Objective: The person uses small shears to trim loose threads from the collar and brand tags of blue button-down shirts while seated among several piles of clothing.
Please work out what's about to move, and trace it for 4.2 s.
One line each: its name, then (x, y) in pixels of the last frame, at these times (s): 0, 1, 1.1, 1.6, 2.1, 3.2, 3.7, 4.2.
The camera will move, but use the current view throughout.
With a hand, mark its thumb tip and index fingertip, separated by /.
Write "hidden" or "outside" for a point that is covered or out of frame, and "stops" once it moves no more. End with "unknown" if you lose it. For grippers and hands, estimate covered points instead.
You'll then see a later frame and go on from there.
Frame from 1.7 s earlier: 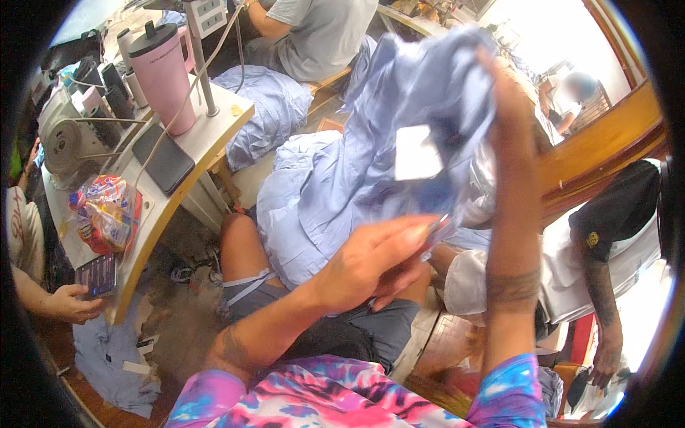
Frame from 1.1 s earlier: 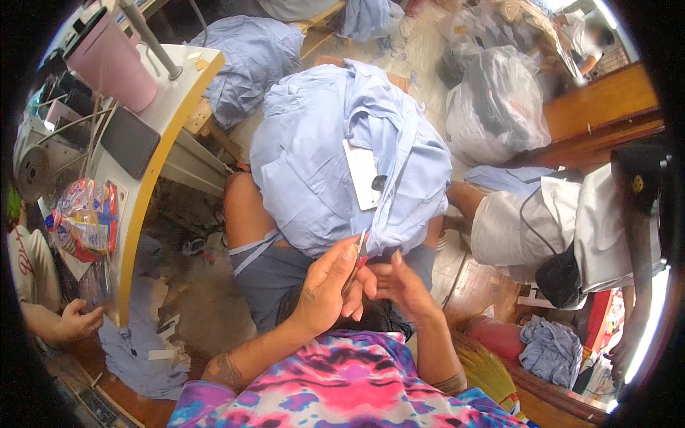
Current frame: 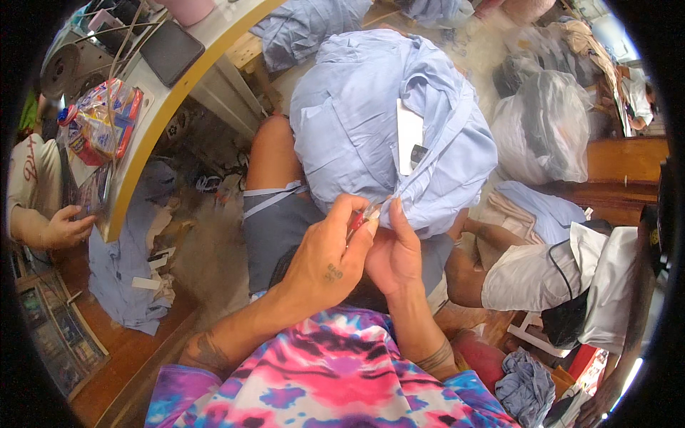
small red thread snips: (362, 218) (369, 202) (371, 199) (380, 193) (387, 183) (390, 199) (383, 200) (388, 192)
left hand: (370, 224)/(365, 211) (373, 210)/(375, 191) (373, 208)/(376, 192) (380, 201)/(382, 190) (385, 192)/(390, 183) (390, 215)/(394, 192) (387, 213)/(385, 190) (392, 201)/(388, 181)
right hand: (400, 201)/(382, 199) (391, 199)/(390, 192) (391, 200)/(391, 192) (396, 203)/(396, 190) (405, 201)/(395, 193) (412, 196)/(395, 191) (409, 199)/(396, 192) (405, 201)/(415, 184)

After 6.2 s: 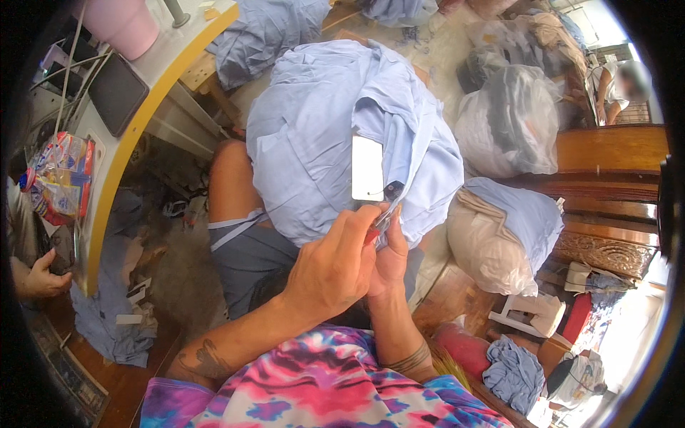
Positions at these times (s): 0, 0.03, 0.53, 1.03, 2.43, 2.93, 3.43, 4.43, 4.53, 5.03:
small red thread snips: (375, 229) (374, 228) (365, 204) (363, 197) (360, 136) (344, 161) (375, 145) (349, 216) (343, 218) (336, 208)
light blue shirt with white tag: (401, 152) (400, 152) (405, 153) (404, 158) (395, 163) (376, 148) (403, 136) (386, 155) (380, 156) (371, 157)
left hand: (371, 238)/(376, 210) (371, 237)/(373, 210) (370, 215)/(362, 192) (366, 207)/(364, 174) (365, 148)/(370, 150) (348, 176)/(352, 158) (371, 163)/(376, 134) (354, 229)/(360, 203) (351, 228)/(357, 202) (346, 214)/(354, 201)
right hand: (400, 212)/(378, 205) (400, 211)/(378, 205) (379, 204)/(360, 197) (372, 203)/(365, 190) (376, 240)/(367, 231) (425, 228)/(432, 216) (410, 38)/(408, 37) (386, 198)/(369, 206) (381, 201)/(371, 207) (364, 203)/(360, 201)

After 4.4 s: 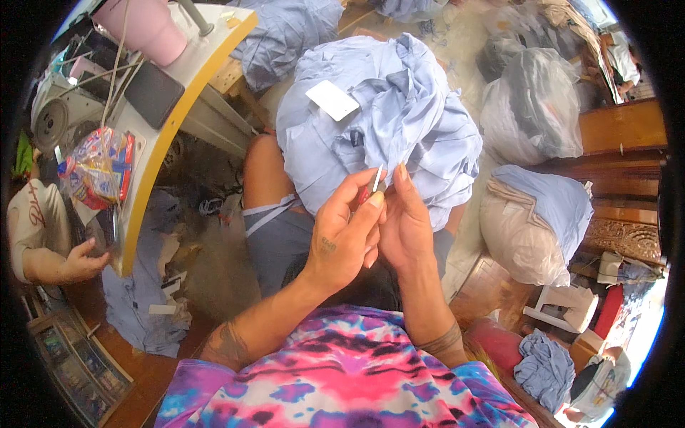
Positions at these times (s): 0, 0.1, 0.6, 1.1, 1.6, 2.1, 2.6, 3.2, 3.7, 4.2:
small red thread snips: (371, 187) (366, 189) (360, 182) (357, 163) (378, 170) (355, 177) (352, 174) (352, 163) (347, 160) (340, 150)
light blue shirt with white tag: (402, 131) (396, 131) (390, 135) (387, 129) (397, 133) (392, 126) (379, 123) (371, 120) (370, 117) (367, 114)
left hand: (376, 197)/(382, 176) (373, 197)/(379, 176) (369, 186)/(378, 176) (364, 166)/(371, 154) (364, 195)/(370, 169) (358, 183)/(358, 162) (358, 180)/(355, 162) (355, 165)/(359, 157) (350, 163)/(358, 157) (343, 151)/(353, 146)
right hand: (405, 170)/(391, 179) (401, 173)/(393, 180) (386, 177)/(384, 177) (385, 183)/(385, 182) (378, 95)/(378, 82) (388, 148)/(378, 162) (379, 153)/(375, 170) (373, 153)/(367, 164) (368, 156)/(358, 156) (368, 155)/(359, 159)

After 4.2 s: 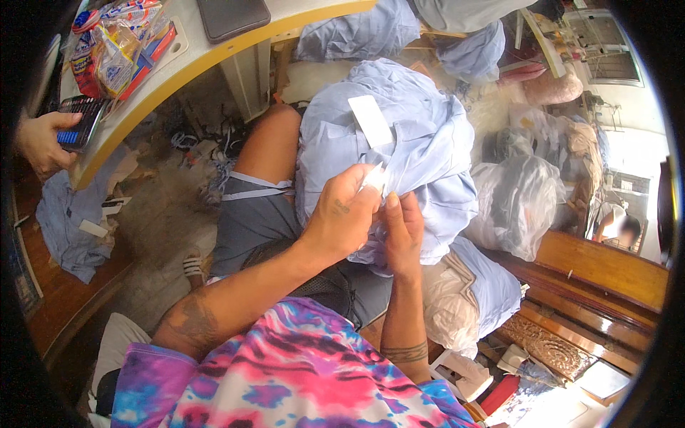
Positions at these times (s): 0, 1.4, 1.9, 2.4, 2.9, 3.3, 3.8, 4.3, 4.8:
small red thread snips: (374, 178) (420, 187) (383, 196) (374, 194) (359, 189) (369, 183) (374, 184) (406, 196) (399, 198)
light blue shirt with white tag: (413, 160) (430, 194) (425, 200) (419, 192) (405, 185) (411, 182) (414, 182) (421, 195) (418, 190)
left hand: (380, 182)/(384, 180) (393, 206)/(415, 187) (388, 206)/(397, 186) (377, 209)/(383, 190) (370, 200)/(373, 189) (373, 192)/(380, 189) (381, 190)/(388, 172) (384, 213)/(403, 190) (395, 210)/(403, 188)
right hand: (395, 196)/(381, 193) (439, 189)/(436, 159) (433, 191)/(441, 190) (399, 193)/(376, 192) (380, 197)/(377, 191) (391, 197)/(384, 190) (385, 204)/(369, 205) (418, 197)/(414, 187) (415, 199)/(417, 188)

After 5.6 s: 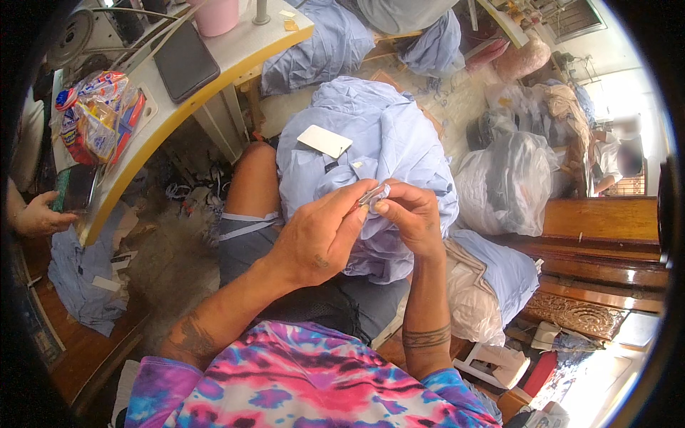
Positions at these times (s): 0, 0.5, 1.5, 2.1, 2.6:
small red thread snips: (369, 196) (361, 205) (338, 190) (144, 92) (174, 74)
light blue shirt with white tag: (385, 193) (385, 195) (360, 189) (373, 194) (379, 193)
left hand: (361, 211)/(367, 182) (358, 214)/(363, 196) (332, 213)/(336, 187) (158, 114)/(144, 86) (182, 73)/(165, 57)
right hand: (374, 206)/(371, 198) (369, 221)/(367, 215) (376, 208)/(372, 194) (434, 166)/(425, 163) (428, 175)/(419, 173)

